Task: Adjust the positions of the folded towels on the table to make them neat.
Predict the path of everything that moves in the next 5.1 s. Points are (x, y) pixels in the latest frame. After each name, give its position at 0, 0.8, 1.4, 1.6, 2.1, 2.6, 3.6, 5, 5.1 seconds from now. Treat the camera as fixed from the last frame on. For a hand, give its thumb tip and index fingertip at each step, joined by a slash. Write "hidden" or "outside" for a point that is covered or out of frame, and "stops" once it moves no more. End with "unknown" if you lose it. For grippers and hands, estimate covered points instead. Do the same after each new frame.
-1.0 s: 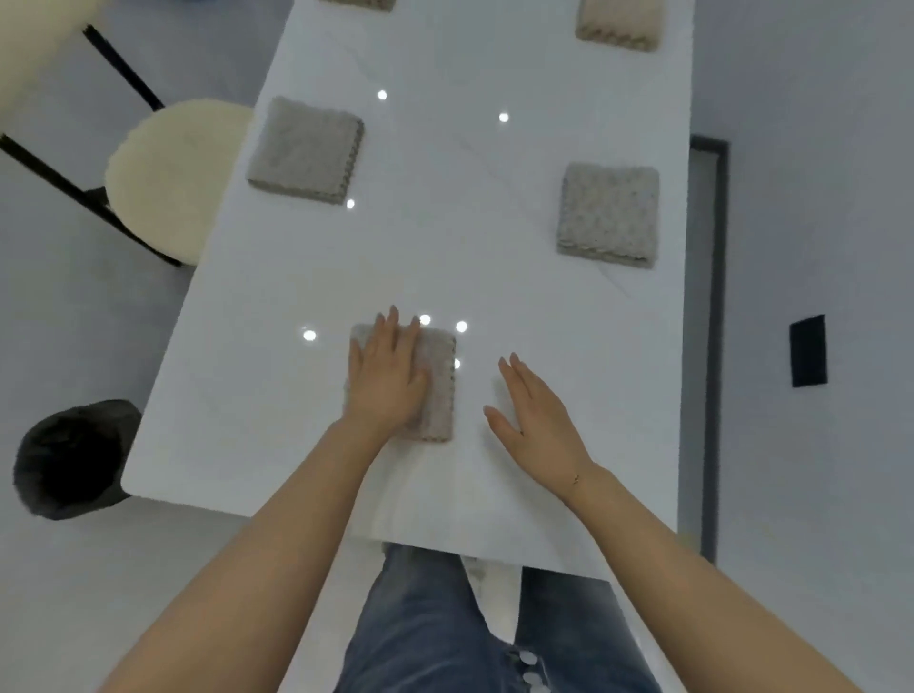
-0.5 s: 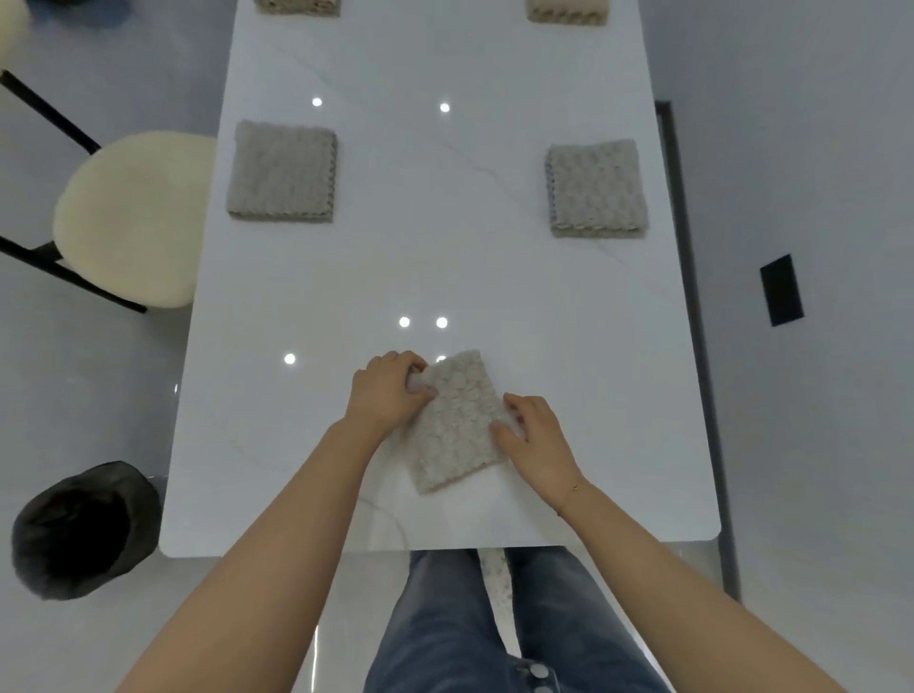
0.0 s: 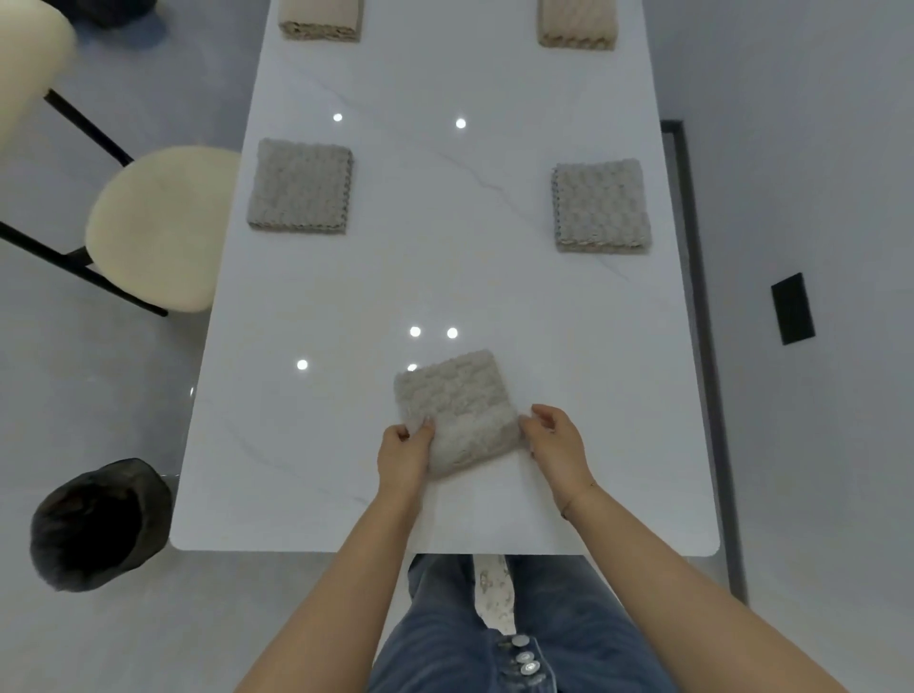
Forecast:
folded gray towel: (458, 412) (483, 404) (469, 418) (468, 420) (467, 428) (457, 428) stops
left hand: (430, 419)/(422, 431) (521, 423)/(505, 396) (433, 415)/(433, 411) (434, 411)/(419, 390) (439, 405)/(421, 365) (454, 407)/(427, 366) (461, 430)/(452, 392) (187, 291)/(222, 243) (187, 270)/(227, 226)
right hand: (522, 416)/(531, 404) (533, 384)/(508, 391) (520, 414)/(523, 401) (504, 421)/(504, 417) (526, 418)/(525, 408) (518, 419)/(521, 402) (497, 437)/(509, 418) (264, 356)/(314, 327) (259, 338)/(308, 311)

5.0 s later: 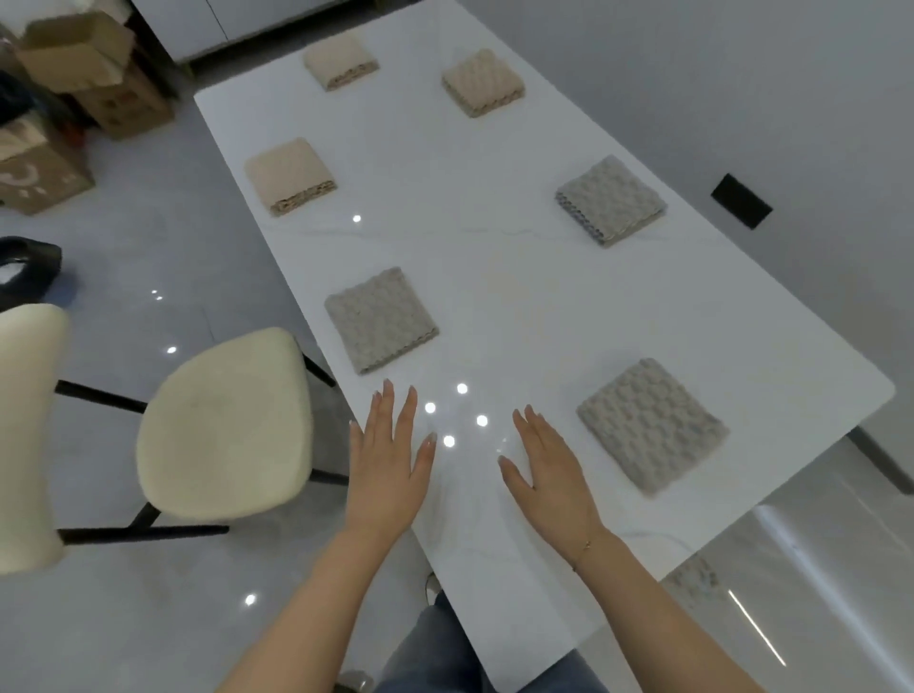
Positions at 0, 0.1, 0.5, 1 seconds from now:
left hand: (429, 435)/(410, 385) (417, 417)/(402, 369) (359, 311)/(354, 282) (349, 295)/(355, 294)
right hand: (502, 454)/(517, 407) (486, 443)/(501, 398) (415, 380)/(442, 359) (382, 335)/(384, 331)

